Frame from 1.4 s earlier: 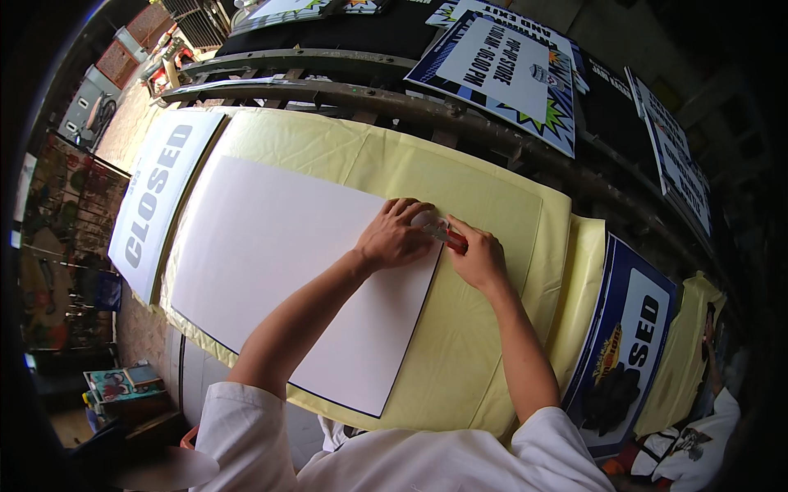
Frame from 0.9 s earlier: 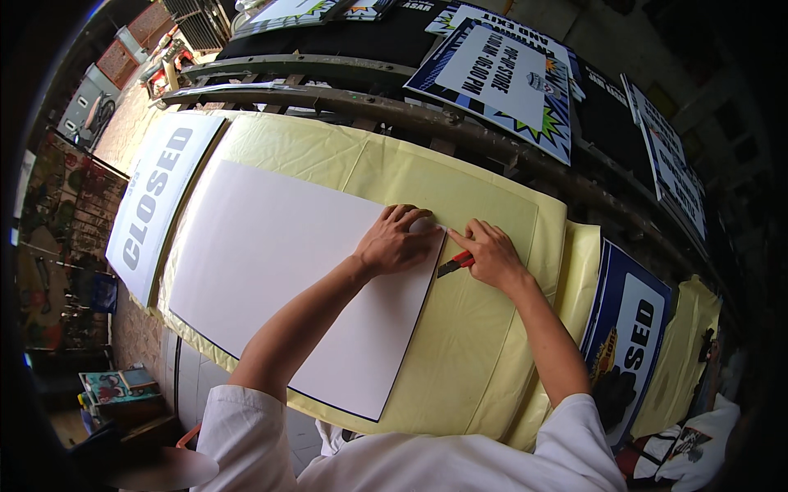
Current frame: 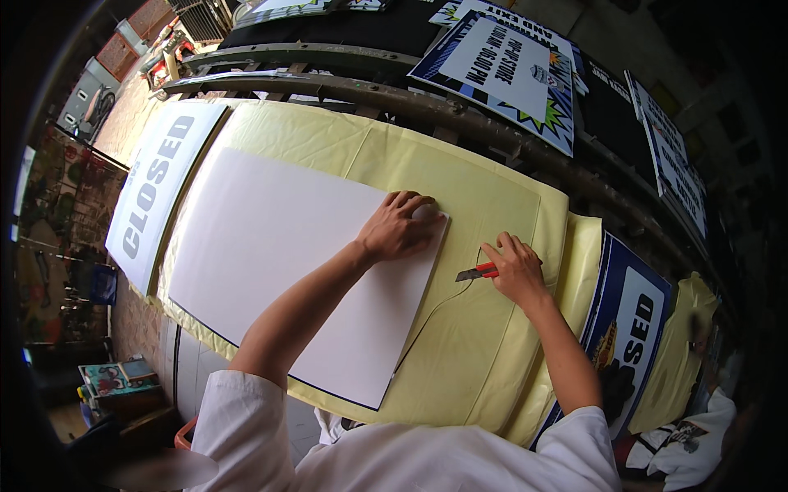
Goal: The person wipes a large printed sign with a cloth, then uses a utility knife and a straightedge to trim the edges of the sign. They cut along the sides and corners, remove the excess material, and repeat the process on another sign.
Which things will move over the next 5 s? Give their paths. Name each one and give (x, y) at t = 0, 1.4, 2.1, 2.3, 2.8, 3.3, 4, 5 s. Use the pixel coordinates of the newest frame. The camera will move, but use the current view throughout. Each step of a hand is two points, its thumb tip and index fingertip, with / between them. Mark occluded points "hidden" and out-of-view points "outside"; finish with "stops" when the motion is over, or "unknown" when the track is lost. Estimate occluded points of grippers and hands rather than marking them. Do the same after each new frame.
red utility knife: (481, 271) (430, 378) (354, 423) (327, 428) (300, 470) (257, 459) (178, 347) (217, 116)
thin sign offcut strip: (446, 300) (479, 356) (318, 408) (286, 406) (248, 445) (188, 416) (111, 316) (156, 114)
left hand: (422, 241)/(445, 218) (436, 230)/(445, 218) (310, 418)/(319, 408) (281, 419)/(287, 415) (198, 405)/(209, 403) (135, 370)/(142, 371) (79, 301)/(82, 303) (130, 124)/(137, 122)
right hand: (495, 266)/(486, 244) (442, 375)/(442, 372) (327, 415)/(342, 417) (301, 419)/(316, 419) (276, 468)/(278, 454) (242, 460)/(242, 447) (176, 339)/(174, 339) (223, 115)/(213, 108)

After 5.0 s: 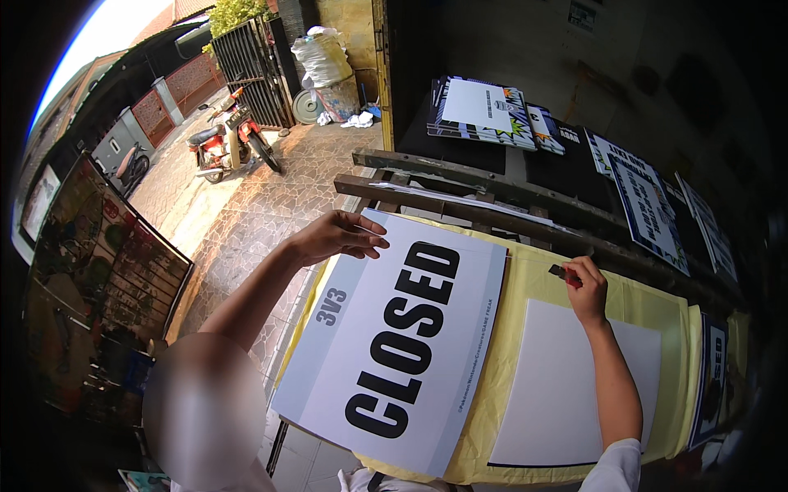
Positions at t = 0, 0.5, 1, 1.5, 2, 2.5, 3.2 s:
red utility knife: (569, 276) (544, 225) (544, 225) (572, 238) outside outside (565, 487)
thin sign offcut strip: (468, 246) (469, 203) (471, 205) (472, 204) hidden hidden hidden
left hand: (374, 239)/(380, 237) (404, 192)/(406, 192) (412, 193)/(409, 191) (388, 189)/(380, 176) (322, 299)/(329, 291) (519, 431)/(531, 417) unknown
right hand: (569, 274)/(568, 267) (547, 226)/(547, 221) (543, 229)/(545, 221) (564, 241)/(570, 229) (559, 491)/(556, 479) outside (564, 491)/(568, 483)

